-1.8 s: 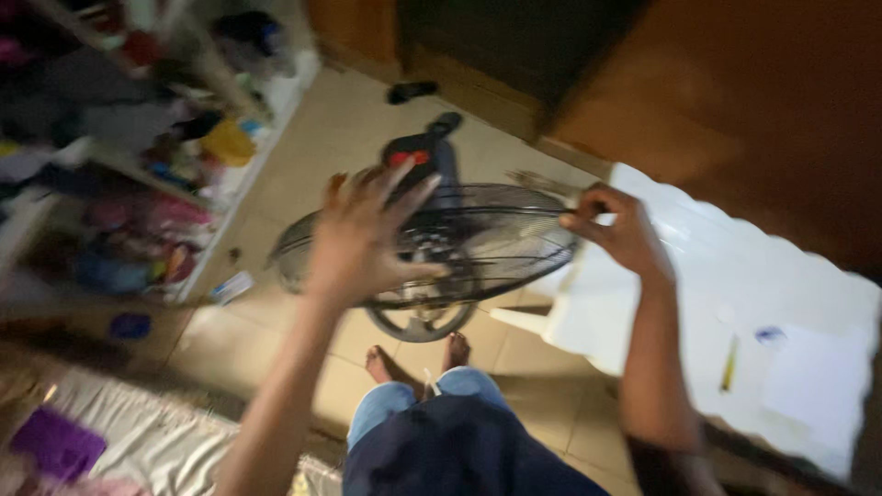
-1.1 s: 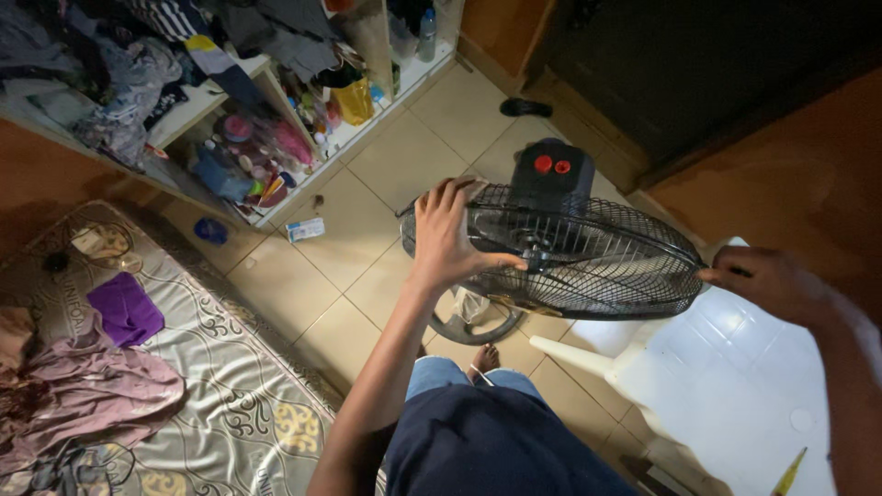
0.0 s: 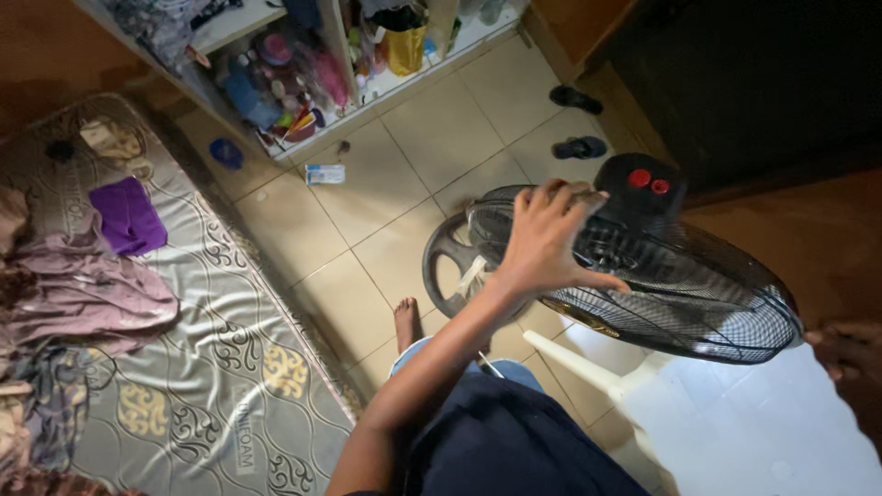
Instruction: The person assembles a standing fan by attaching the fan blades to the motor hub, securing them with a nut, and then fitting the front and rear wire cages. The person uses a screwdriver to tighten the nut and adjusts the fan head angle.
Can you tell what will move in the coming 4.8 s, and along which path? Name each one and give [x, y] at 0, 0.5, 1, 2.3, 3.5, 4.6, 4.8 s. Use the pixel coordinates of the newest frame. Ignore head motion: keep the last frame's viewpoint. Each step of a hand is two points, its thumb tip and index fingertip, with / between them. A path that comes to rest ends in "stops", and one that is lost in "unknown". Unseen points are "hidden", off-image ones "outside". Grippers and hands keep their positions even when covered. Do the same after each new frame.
black wire front fan cage with gold badge: [623, 299] [604, 293] [619, 286] [593, 280] [579, 274] [522, 302] [539, 314]
black standing fan with red knobs: [631, 225] [620, 224] [631, 215] [620, 223] [615, 211] [571, 226] [580, 235]
left hand: [625, 293]/[601, 193] [507, 192]/[494, 184] [481, 202]/[478, 191] [445, 234]/[461, 238] [528, 307]/[536, 296] [485, 286]/[501, 289] [479, 277]/[497, 280]
right hand: [732, 371]/[779, 323] [645, 317]/[708, 241] [652, 306]/[712, 247] [684, 270]/[794, 220] [660, 249]/[760, 204] [542, 302]/[531, 299] [541, 305]/[528, 300]

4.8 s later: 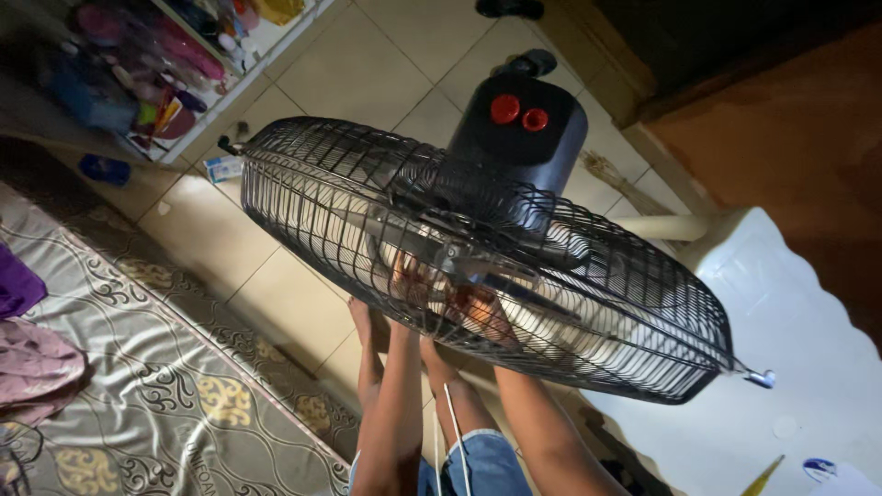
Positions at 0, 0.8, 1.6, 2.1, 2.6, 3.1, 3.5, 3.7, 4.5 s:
black wire front fan cage with gold badge: [471, 292] [458, 232] [501, 195] [482, 197] [463, 200] [462, 209] [472, 213] [473, 216] [439, 212]
black standing fan with red knobs: [503, 179] [490, 150] [524, 131] [517, 128] [494, 129] [490, 137] [502, 137] [505, 140] [494, 135]
left hand: [388, 263]/[410, 263] [346, 258]/[372, 250] [354, 241]/[379, 254] [349, 244]/[375, 251] [356, 247]/[380, 243] [364, 252]/[389, 250] [368, 252]/[391, 246] [361, 254]/[388, 245] [362, 256]/[397, 234]
right hand: [470, 282]/[457, 275] [464, 275]/[463, 265] [429, 294]/[435, 281] [464, 290]/[448, 279] [466, 293]/[459, 290] [462, 303]/[452, 293] [468, 321]/[472, 303] [519, 336]/[530, 307] [652, 352]/[635, 352]

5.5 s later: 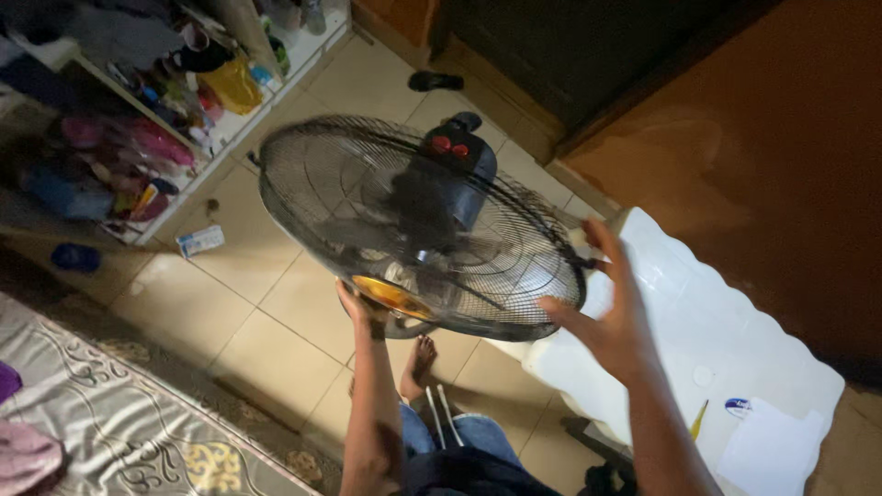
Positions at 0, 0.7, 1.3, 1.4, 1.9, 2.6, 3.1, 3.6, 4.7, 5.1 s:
black wire front fan cage with gold badge: [407, 259] [437, 262] [446, 275] [443, 280] [431, 283] [406, 297] [418, 305] [413, 306] [389, 294] [414, 287]
black standing fan with red knobs: [441, 196] [450, 205] [441, 202] [441, 205] [431, 205] [410, 217] [428, 225] [421, 226] [391, 215] [419, 209]
left hand: [338, 279]/[360, 266] [346, 280]/[378, 270] [345, 291]/[376, 280] [343, 288]/[377, 277] [347, 285]/[370, 269] [357, 223]/[359, 200] [378, 227]/[374, 216] [384, 227]/[378, 219] [282, 233]/[281, 222] [322, 260]/[337, 250]
right hand: [548, 305]/[598, 234] [478, 294]/[536, 236] [492, 331]/[541, 285] [519, 315]/[568, 275] [540, 331]/[551, 292] [537, 380]/[551, 324] [570, 424]/[571, 368] [412, 308]/[425, 261] [443, 303]/[455, 278] [456, 287]/[471, 266]

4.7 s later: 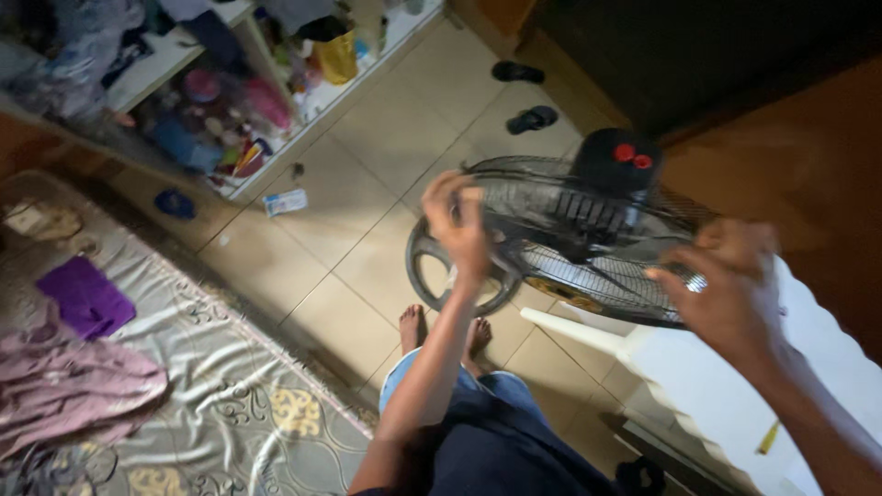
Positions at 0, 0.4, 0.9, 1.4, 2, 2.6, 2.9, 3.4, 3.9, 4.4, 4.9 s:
black wire front fan cage with gold badge: [590, 269] [571, 264] [580, 261] [585, 258] [594, 254] [580, 255] [584, 260] [587, 267] [588, 268] [575, 271] [583, 260]
black standing fan with red knobs: [606, 193] [554, 183] [565, 144] [585, 102] [594, 109] [583, 98] [586, 100] [573, 110] [602, 124] [634, 164] [634, 164]
left hand: [482, 198]/[476, 187] [451, 226]/[465, 219] [470, 227]/[482, 224] [446, 210]/[454, 210] [465, 214]/[466, 207] [462, 218]/[467, 217] [464, 214]/[477, 213] [457, 227]/[459, 223] [460, 235]/[489, 230] [451, 233]/[487, 228] [451, 244]/[483, 242]
right hand: [649, 284]/[666, 262] [662, 270]/[681, 252] [655, 276]/[662, 256] [634, 264]/[658, 215] [622, 254]/[661, 188] [634, 253]/[674, 199] [629, 257]/[681, 189] [641, 263]/[679, 189] [624, 266]/[705, 197] [600, 280]/[674, 246] [631, 244]/[706, 203]

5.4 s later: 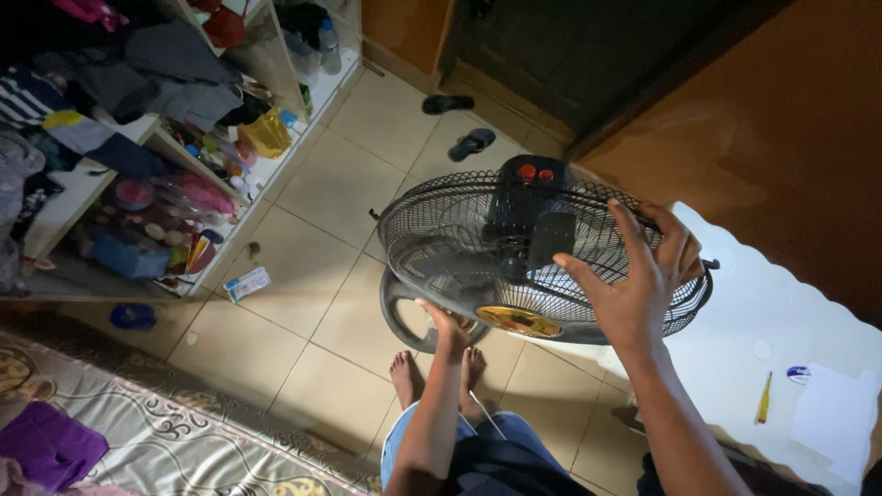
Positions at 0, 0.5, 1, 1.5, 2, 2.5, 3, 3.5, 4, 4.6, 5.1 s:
black wire front fan cage with gold badge: [535, 282] [539, 284] [536, 279] [532, 274] [522, 270] [507, 267] [524, 262] [545, 277] [550, 265] [533, 266] [511, 263]
black standing fan with red knobs: [529, 215] [529, 215] [529, 215] [529, 215] [510, 212] [537, 207] [647, 200] [821, 226] outside outside [759, 200]
left hand: [417, 300]/[452, 286] [417, 301]/[450, 291] [420, 303]/[456, 293] [417, 301]/[456, 291] [425, 291]/[447, 276] [417, 281]/[439, 278] [427, 259]/[394, 240] [555, 260]/[618, 191] [539, 266]/[581, 176] [544, 269]/[596, 188] [546, 262]/[580, 178]
right hand: [555, 267]/[609, 213] [545, 275]/[574, 238] [551, 265]/[567, 233] [558, 262]/[613, 191] [565, 241]/[641, 189] [588, 271]/[658, 195] [598, 275]/[653, 202] [629, 280]/[670, 215] [694, 267]/[641, 263] [657, 280]/[630, 267] [614, 322]/[582, 301]

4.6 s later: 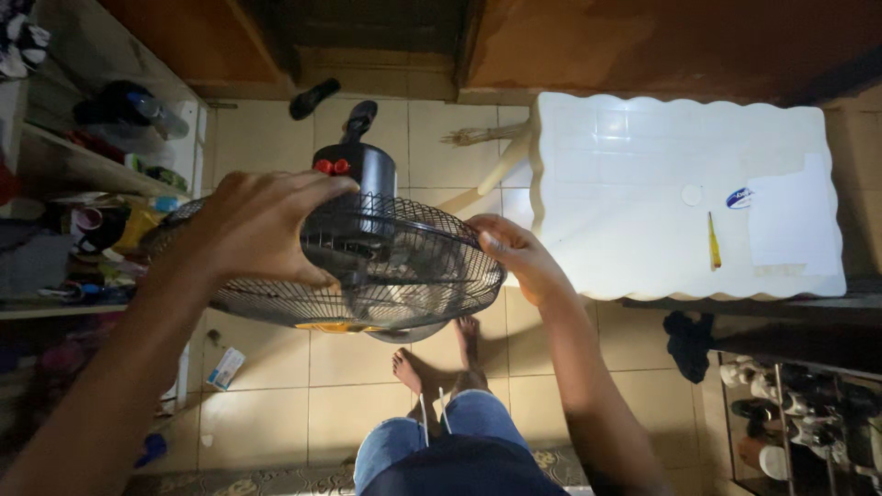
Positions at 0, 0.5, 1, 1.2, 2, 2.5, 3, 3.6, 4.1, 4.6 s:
black wire front fan cage with gold badge: [331, 285] [344, 272] [330, 280] [334, 280] [388, 267] [388, 288] [384, 280] [367, 277] [361, 295] [406, 319]
black standing fan with red knobs: [354, 211] [384, 191] [385, 188] [393, 190] [419, 182] [411, 178] [408, 156] [429, 148] [424, 179] [418, 206]
left hand: [322, 296]/[351, 183] [329, 284]/[340, 175] [283, 261]/[291, 196] [293, 269]/[298, 180] [378, 266]/[409, 150] [372, 287]/[402, 180] [372, 274]/[407, 173] [340, 283]/[345, 182] [342, 310]/[344, 195] [420, 290]/[449, 184]
right hand: [481, 238]/[470, 226] [505, 269]/[475, 257] [512, 267]/[470, 260] [499, 281]/[476, 270] [518, 305]/[486, 290] [489, 281]/[459, 270] [484, 270]/[450, 260] [549, 262]/[506, 256] [524, 275]/[504, 275] [476, 293]/[454, 286]

